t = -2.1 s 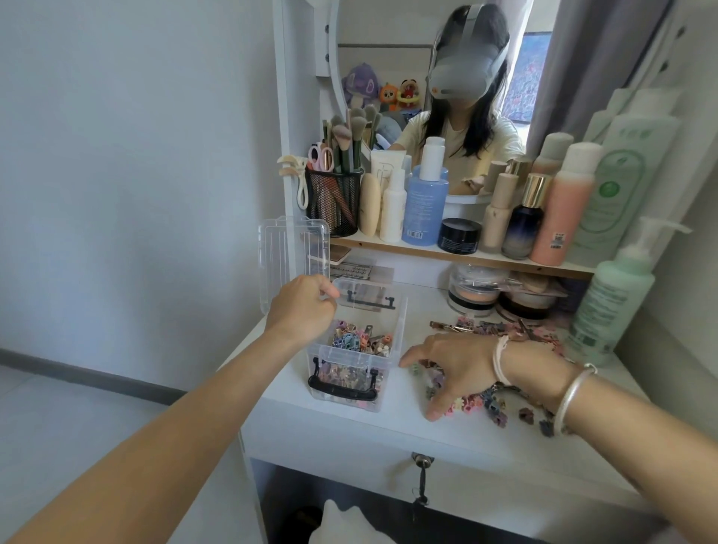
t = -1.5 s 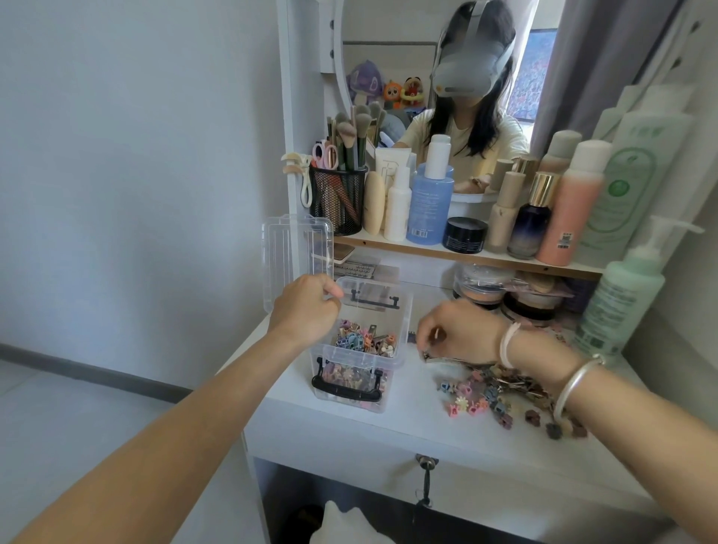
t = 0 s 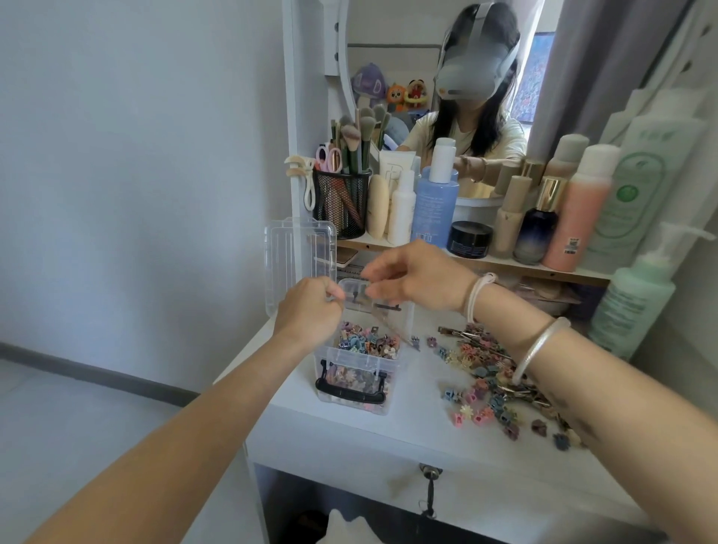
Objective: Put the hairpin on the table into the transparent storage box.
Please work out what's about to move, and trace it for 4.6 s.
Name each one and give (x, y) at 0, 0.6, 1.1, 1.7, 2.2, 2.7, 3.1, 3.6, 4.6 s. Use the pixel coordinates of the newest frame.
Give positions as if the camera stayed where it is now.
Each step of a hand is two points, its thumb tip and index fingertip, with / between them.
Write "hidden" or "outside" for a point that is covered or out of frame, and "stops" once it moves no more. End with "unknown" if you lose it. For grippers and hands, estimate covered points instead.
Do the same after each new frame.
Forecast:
transparent storage box with black latches: (363, 348) (360, 347) (367, 348) (375, 348) (379, 350) (383, 356) (385, 357) (393, 360) (404, 358)
left hand: (333, 299)/(345, 294) (332, 295)/(343, 293) (339, 296)/(352, 292) (347, 298)/(360, 296) (347, 301)/(362, 300) (351, 305)/(368, 305) (353, 307)/(368, 306) (360, 310)/(377, 308) (370, 307)/(385, 307)
right hand: (362, 290)/(357, 275) (425, 345)/(408, 351) (413, 293)/(396, 281) (432, 384)/(421, 378) (398, 308)/(385, 299) (462, 423)/(433, 391) (454, 370)/(442, 369) (469, 348)/(454, 334) (419, 307)/(409, 291)

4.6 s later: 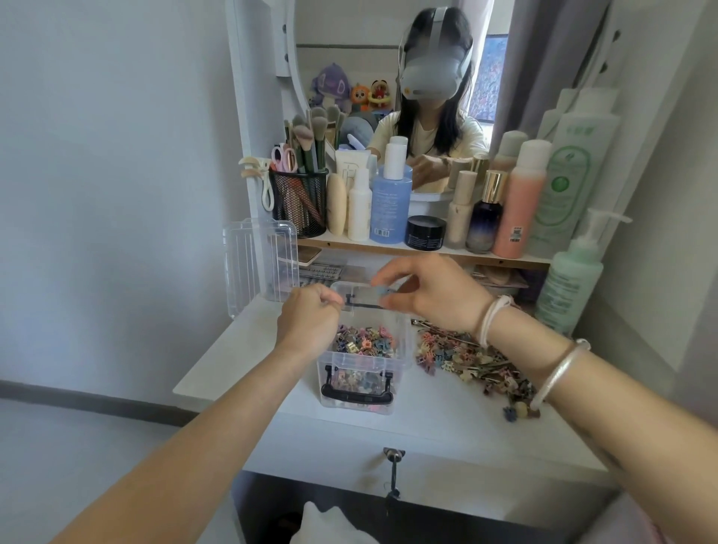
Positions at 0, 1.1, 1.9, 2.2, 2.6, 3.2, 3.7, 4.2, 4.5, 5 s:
transparent storage box with black latches: (365, 349) (358, 338) (353, 335) (354, 330) (355, 329) (356, 333) (356, 331) (363, 333) (365, 334) (368, 330)
bunch of small colorful hair clips: (473, 361) (478, 375) (477, 373) (467, 362) (460, 337) stops
long metal hair clip: (427, 326) (427, 326) (427, 326) (409, 320) (440, 315) (348, 305) (348, 305) (348, 305) (355, 308) hidden
left hand: (330, 302)/(345, 301) (327, 293)/(340, 293) (322, 290)/(334, 289) (325, 285)/(335, 285) (324, 286)/(337, 287) (323, 290)/(338, 289) (327, 288)/(341, 287) (332, 289)/(347, 289) (338, 287)/(347, 278) (335, 287)/(348, 279)
right hand: (374, 298)/(364, 284) (421, 352)/(410, 356) (410, 329)/(396, 305) (418, 328)/(400, 327) (420, 301)/(401, 294) (353, 276)/(357, 268) (413, 324)/(403, 334) (371, 268)/(359, 262) (377, 297)/(333, 300) (431, 285)/(413, 285)

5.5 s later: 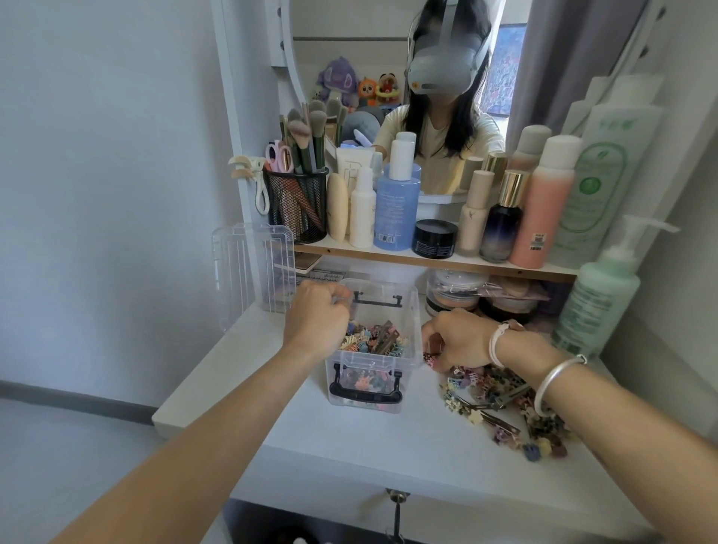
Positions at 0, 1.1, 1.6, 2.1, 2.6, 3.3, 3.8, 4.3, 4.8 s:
left hand: (336, 299)/(350, 290) (341, 292)/(353, 286) (343, 295)/(356, 288) (342, 294)/(356, 287) (341, 296)/(355, 289) (349, 296)/(359, 289) stops
right hand: (436, 368)/(418, 353) (440, 336)/(426, 331) (397, 293)/(387, 289) (456, 330)/(437, 325) (440, 358)/(425, 357) (450, 325)/(443, 317) (452, 363)/(439, 361) (399, 291)/(397, 292) (441, 363)/(437, 319)

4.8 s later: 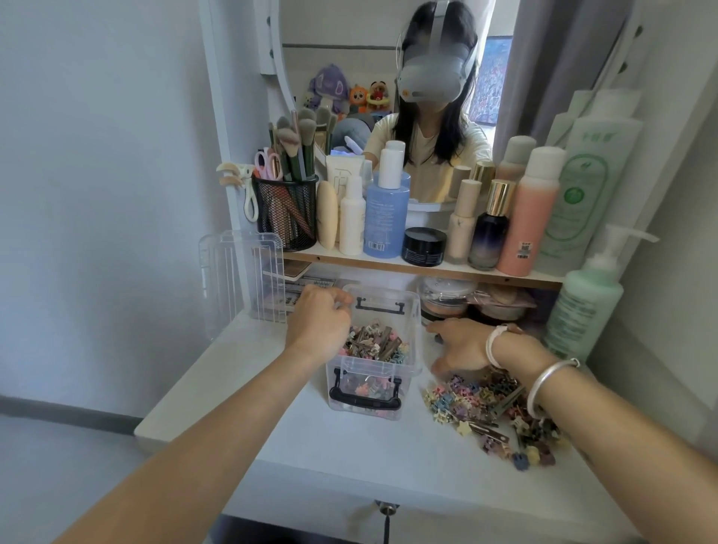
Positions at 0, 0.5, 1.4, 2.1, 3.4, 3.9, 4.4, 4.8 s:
bunch of small colorful hair clips: (491, 402) (491, 402) (492, 415) (527, 433) stops
long dark metal hair clip: hidden hidden hidden (475, 426) (475, 426) (475, 426) (456, 429) (400, 337)
right hand: (430, 370)/(426, 326) (432, 313)/(421, 307) (427, 383)/(425, 384) (391, 311)/(382, 290) (363, 311)/(357, 301) (429, 410)/(425, 374) (446, 382)/(426, 397) (390, 314)/(379, 312)

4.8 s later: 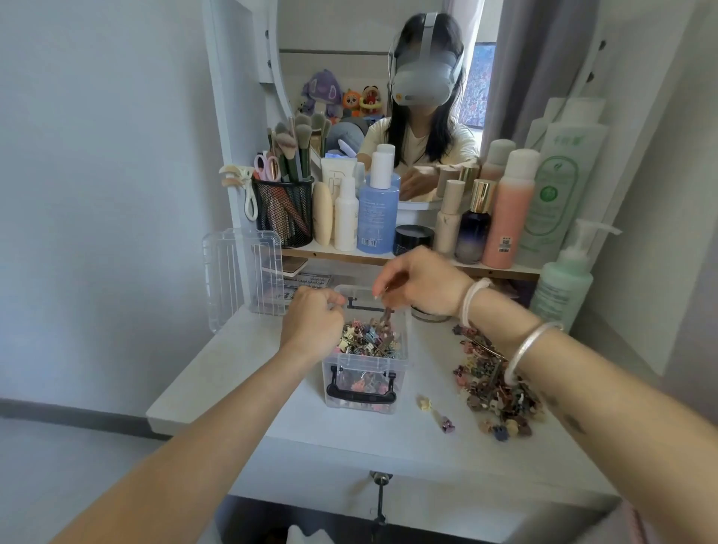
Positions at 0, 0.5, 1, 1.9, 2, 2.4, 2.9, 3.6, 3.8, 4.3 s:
transparent storage box with black latches: (366, 349) (366, 350) (367, 352) (380, 354) (380, 354) (379, 356) (380, 353) (378, 351) (384, 353) (397, 352)
bunch of small colorful hair clips: (494, 384) (494, 384) (494, 384) (504, 401) (507, 399) (508, 389) stops
left hand: (333, 305)/(344, 298) (333, 306)/(345, 302) (334, 307)/(346, 299) (346, 308)/(357, 301) (346, 308)/(357, 301) (348, 309)/(362, 303) (346, 304)/(357, 297) (345, 306)/(356, 297) (349, 308)/(362, 300) (363, 304)/(374, 300)
right hand: (381, 303)/(370, 301) (438, 426)/(411, 392) (386, 317)/(376, 308) (472, 375)/(447, 374) (475, 367)/(451, 367) (388, 318)/(370, 300) (421, 356)/(411, 334) (436, 321)/(430, 317) (408, 318)/(399, 312) (465, 351)/(457, 323)

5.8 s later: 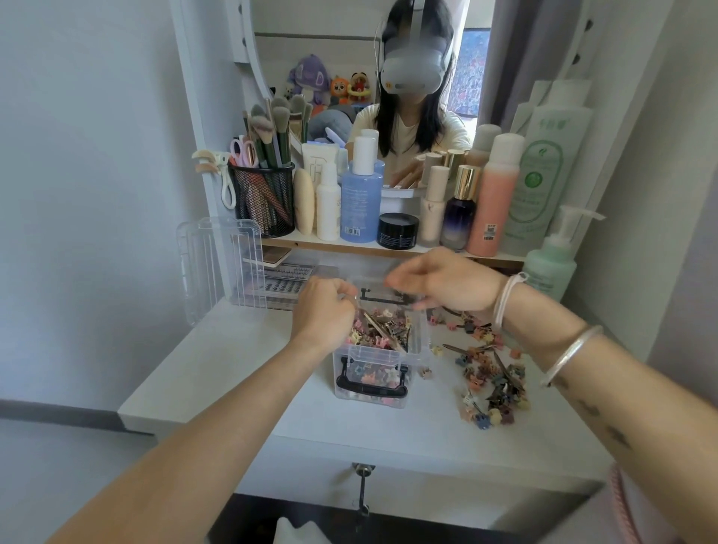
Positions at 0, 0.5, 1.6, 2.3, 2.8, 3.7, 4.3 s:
bunch of small colorful hair clips: (489, 376) (489, 376) (489, 376) (489, 376) (489, 376) (489, 376) (492, 391)
right hand: (385, 279)/(378, 282) (409, 376)/(408, 342) (455, 351)/(445, 336) (456, 328)/(444, 325) (426, 299)/(421, 298) (392, 279)/(386, 274) (460, 367)/(451, 357)

